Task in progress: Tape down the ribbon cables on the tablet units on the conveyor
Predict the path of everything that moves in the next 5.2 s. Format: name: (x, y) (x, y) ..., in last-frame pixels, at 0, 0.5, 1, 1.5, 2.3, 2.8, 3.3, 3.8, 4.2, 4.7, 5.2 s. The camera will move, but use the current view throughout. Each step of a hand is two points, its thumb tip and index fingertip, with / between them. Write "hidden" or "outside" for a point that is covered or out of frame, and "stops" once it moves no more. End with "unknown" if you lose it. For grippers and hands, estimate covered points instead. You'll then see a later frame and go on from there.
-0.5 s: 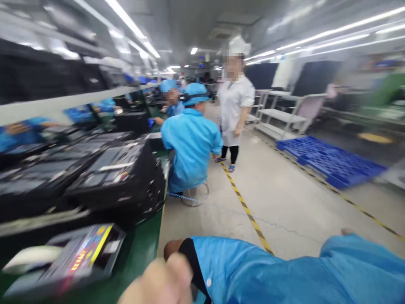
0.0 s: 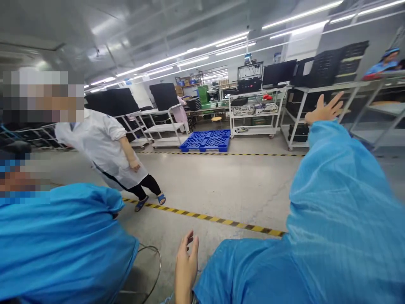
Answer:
left hand: (197, 236)/(195, 232) (165, 279)/(170, 261) unknown
right hand: (313, 114)/(331, 103) (187, 222)/(191, 227) unknown

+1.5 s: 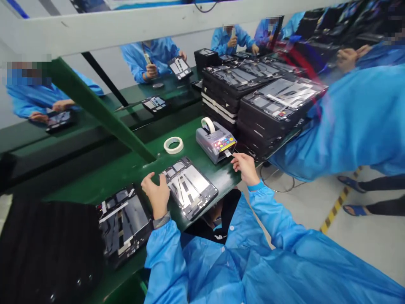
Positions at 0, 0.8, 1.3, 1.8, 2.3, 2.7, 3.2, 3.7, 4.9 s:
short white tape strip: (228, 154) (227, 153) (241, 150) (237, 149) (239, 149) (225, 153) (206, 158) (185, 150) (181, 147)
short white tape strip: hidden hidden (227, 153) (227, 153) (228, 156) (215, 186) (202, 170) (188, 156) (186, 162)
left hand: (163, 176)/(156, 174) (167, 168)/(169, 167) (165, 169)/(168, 167) (165, 168)/(168, 168) (165, 169)/(168, 168) (168, 171)/(167, 170) (181, 174)/(178, 169) (187, 171)/(183, 166) (185, 170)/(183, 165)
right hand: (233, 152)/(234, 157) (229, 151)/(229, 156) (237, 156)/(240, 157) (228, 154)/(237, 153) (231, 157)/(239, 155) (217, 190)/(224, 177) (206, 176)/(208, 163) (189, 168)/(188, 152) (189, 161)/(182, 148)

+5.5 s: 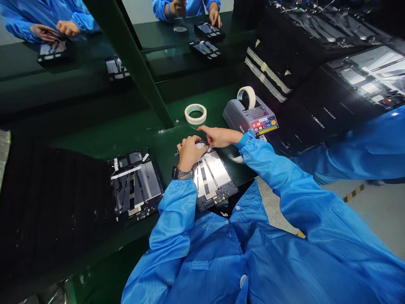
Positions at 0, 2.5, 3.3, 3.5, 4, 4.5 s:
short white tape strip: (196, 129) (232, 147) (186, 152) (175, 153) (174, 153) (176, 150)
left hand: (207, 147)/(202, 141) (198, 171)/(183, 158) (188, 169)/(185, 164) (187, 166)/(185, 164) (187, 164)/(186, 164) (188, 162)/(183, 162)
right hand: (211, 146)/(197, 133) (227, 161)/(230, 151) (195, 162)/(184, 156) (192, 159)/(180, 154) (191, 157)/(178, 154) (194, 157)/(180, 153)

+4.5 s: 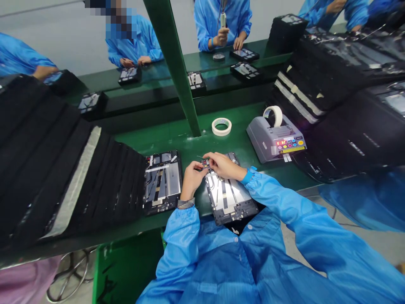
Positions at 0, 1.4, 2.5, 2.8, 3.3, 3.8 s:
short white tape strip: (199, 156) (206, 167) (207, 167) stops
left hand: (208, 169)/(203, 167) (208, 169)/(205, 165) (207, 170)/(209, 165) (208, 170)/(209, 165) (208, 168)/(209, 165) (211, 183)/(203, 171)
right hand: (214, 165)/(203, 159) (217, 171)/(211, 170) (220, 169)/(212, 169) (220, 173)/(211, 168) (219, 173)/(212, 171) (251, 196)/(252, 180)

